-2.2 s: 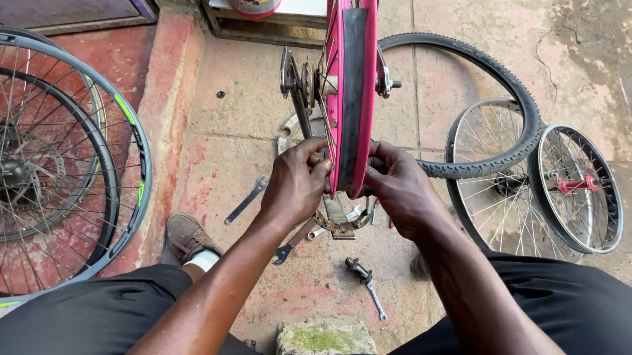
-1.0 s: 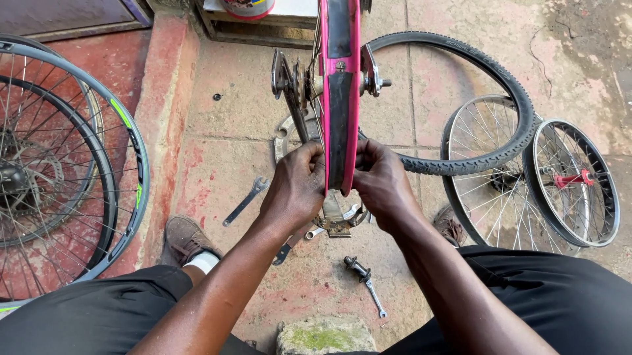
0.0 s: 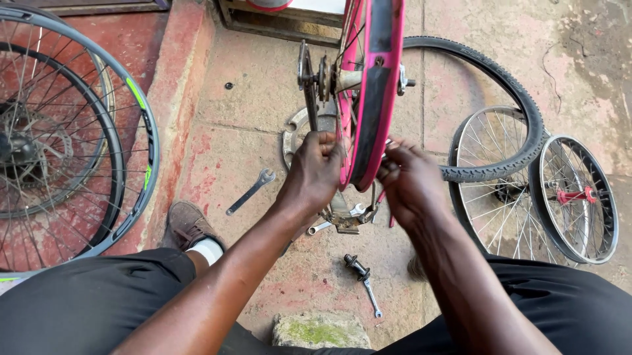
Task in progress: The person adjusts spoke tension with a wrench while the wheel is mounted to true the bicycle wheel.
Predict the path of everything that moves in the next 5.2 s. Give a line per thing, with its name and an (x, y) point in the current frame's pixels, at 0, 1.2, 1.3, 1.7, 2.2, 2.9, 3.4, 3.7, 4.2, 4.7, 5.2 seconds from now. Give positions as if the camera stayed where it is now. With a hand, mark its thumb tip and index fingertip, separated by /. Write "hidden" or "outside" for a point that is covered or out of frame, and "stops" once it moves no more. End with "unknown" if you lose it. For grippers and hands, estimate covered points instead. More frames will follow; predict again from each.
left hand: (341, 147)/(337, 146) (314, 109)/(350, 122) (314, 100)/(341, 107) (331, 115)/(356, 126) (329, 119)/(339, 141) (327, 112)/(342, 140) (335, 111)/(349, 110) (316, 110)/(320, 96) (348, 141)/(338, 133) (327, 140)/(332, 116) (332, 136)/(329, 121)
right hand: (388, 145)/(387, 136) (348, 203)/(373, 184) (351, 203)/(373, 184) (351, 204)/(370, 190) (356, 205)/(378, 194) (352, 207)/(375, 199) (348, 207)/(373, 197) (352, 196)/(371, 194) (366, 202)/(365, 185) (365, 198)/(368, 184) (377, 190)/(380, 178)

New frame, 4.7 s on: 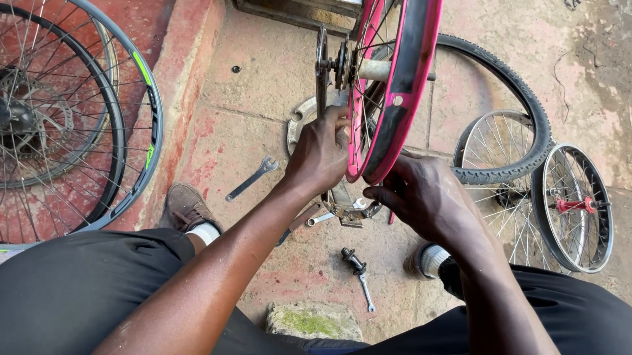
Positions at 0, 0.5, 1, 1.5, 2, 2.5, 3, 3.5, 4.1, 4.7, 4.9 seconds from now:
pink bicycle wheel: (389, 73) (390, 74) (388, 77) (391, 76) (393, 73) (386, 81) (372, 75) (389, 75) stops
left hand: (338, 135)/(344, 112) (344, 132)/(341, 117) (345, 140)/(348, 124) (345, 141)/(349, 129) (343, 139)/(352, 127) (347, 161)/(354, 147) (343, 148)/(348, 154) (333, 123)/(337, 115) (335, 126)/(339, 123) (338, 131)/(346, 127) (338, 130)/(346, 127)
right hand: (376, 196)/(379, 182) (387, 189)/(390, 178) (401, 174)/(397, 172) (395, 166)/(395, 164) (385, 154)/(381, 160) (378, 161)/(373, 152) (380, 160)/(375, 145) (374, 152)/(372, 152) (369, 149)/(378, 158) (364, 152)/(375, 156) (363, 153)/(372, 155)

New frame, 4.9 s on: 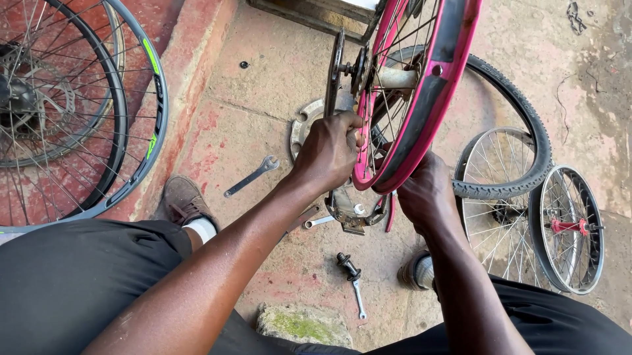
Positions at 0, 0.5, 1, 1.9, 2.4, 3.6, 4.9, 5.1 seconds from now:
pink bicycle wheel: (409, 81) (416, 79) (417, 78) (418, 80) (416, 82) (399, 90) stops
left hand: (349, 132)/(357, 130) (358, 147)/(359, 134) (358, 143)/(360, 134) (367, 154)/(363, 149) (355, 157)/(365, 148) (355, 153)/(363, 152) (357, 148)/(368, 151) (357, 146)/(367, 155)
right hand: (374, 156)/(383, 159) (367, 151)/(380, 145) (363, 145)/(373, 143) (379, 148)/(384, 144) (375, 149)/(376, 145) (380, 162)/(372, 176) (366, 165)/(373, 174) (368, 162)/(370, 167)

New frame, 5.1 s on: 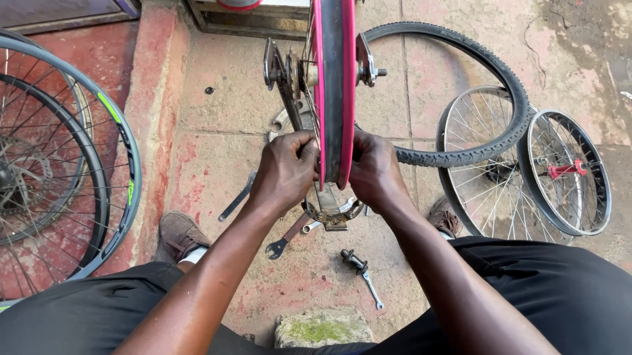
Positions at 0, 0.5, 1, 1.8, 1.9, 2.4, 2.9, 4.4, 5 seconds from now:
pink bicycle wheel: (333, 77) (335, 79) (334, 79) (337, 78) (337, 79) (333, 77) (336, 78) (330, 71) (343, 69)
left hand: (310, 144)/(324, 150) (308, 143)/(315, 145) (312, 155)/(314, 138) (315, 156)/(316, 140) (315, 155)/(314, 141) (310, 156)/(310, 152) (318, 164)/(324, 167) (265, 109)/(276, 108) (283, 141)/(285, 138)
right hand: (323, 156)/(326, 161) (353, 152)/(349, 146) (330, 153)/(334, 149) (348, 143)/(339, 138) (356, 136)/(352, 129) (337, 157)/(337, 148) (329, 158)/(335, 154) (408, 113)/(391, 108) (337, 183)/(356, 169)

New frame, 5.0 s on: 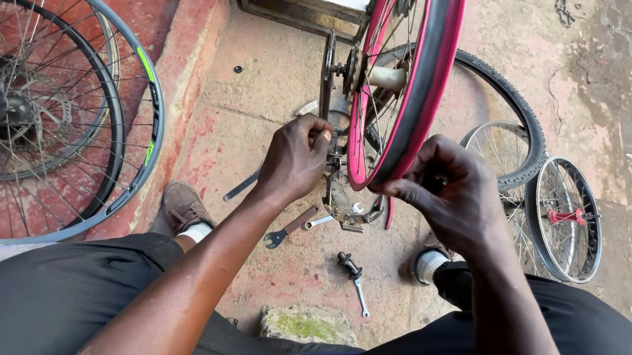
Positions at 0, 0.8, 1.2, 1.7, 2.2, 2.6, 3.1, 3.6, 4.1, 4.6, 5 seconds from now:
left hand: (324, 138)/(325, 135) (342, 113)/(350, 104) (347, 125)/(353, 129) (351, 116)/(362, 108) (349, 110)/(362, 115) (355, 117)/(367, 126) (349, 120)/(346, 147) (351, 132)/(347, 122) (351, 130)/(362, 146) (355, 132)/(362, 133) (350, 140)/(358, 127)
right hand: (387, 191)/(409, 182) (409, 170)/(423, 175) (411, 169)/(423, 173) (413, 169)/(424, 174) (413, 168)/(422, 173) (412, 168)/(421, 174) (412, 169)/(422, 172) (430, 154)/(436, 155) (423, 163)/(416, 164) (427, 158)/(420, 157) (424, 158)/(418, 157)

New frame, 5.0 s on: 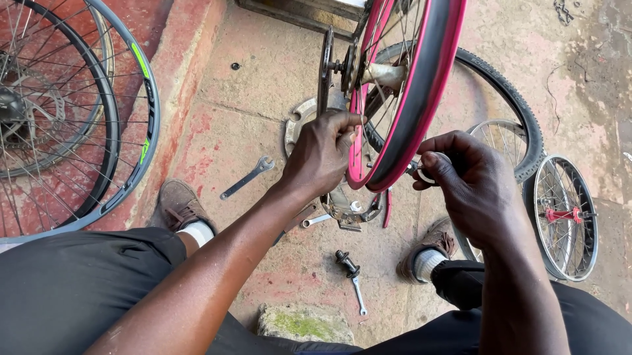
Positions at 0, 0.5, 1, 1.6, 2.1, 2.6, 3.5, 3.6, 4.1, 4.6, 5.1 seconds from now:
pink bicycle wheel: (402, 78) (400, 78) (403, 76) (412, 70) (412, 73) (412, 73) (413, 77) (407, 78) (409, 80) (409, 79) (412, 73)
round silver spoke wrench: (433, 169) (432, 170) (397, 160) (363, 151) (362, 145) (360, 145) (362, 159) (358, 159) hidden hidden hidden
left hand: (351, 137)/(358, 124) (345, 131)/(364, 130) (350, 147)/(356, 137) (351, 145)/(358, 135) (353, 145)/(359, 139) (351, 146)/(358, 142) (348, 152)/(357, 143) (346, 151)/(358, 159) (353, 152)/(363, 159) (343, 143)/(357, 143) (345, 146)/(348, 144)
right hand: (425, 155)/(419, 154) (427, 157)/(421, 153) (397, 158)/(401, 163) (366, 150)/(374, 150) (356, 147)/(368, 136) (358, 148)/(368, 139) (357, 158)/(370, 150) (359, 160)/(372, 152) (363, 164)/(373, 152) (378, 146)/(389, 141) (373, 150)/(380, 141)

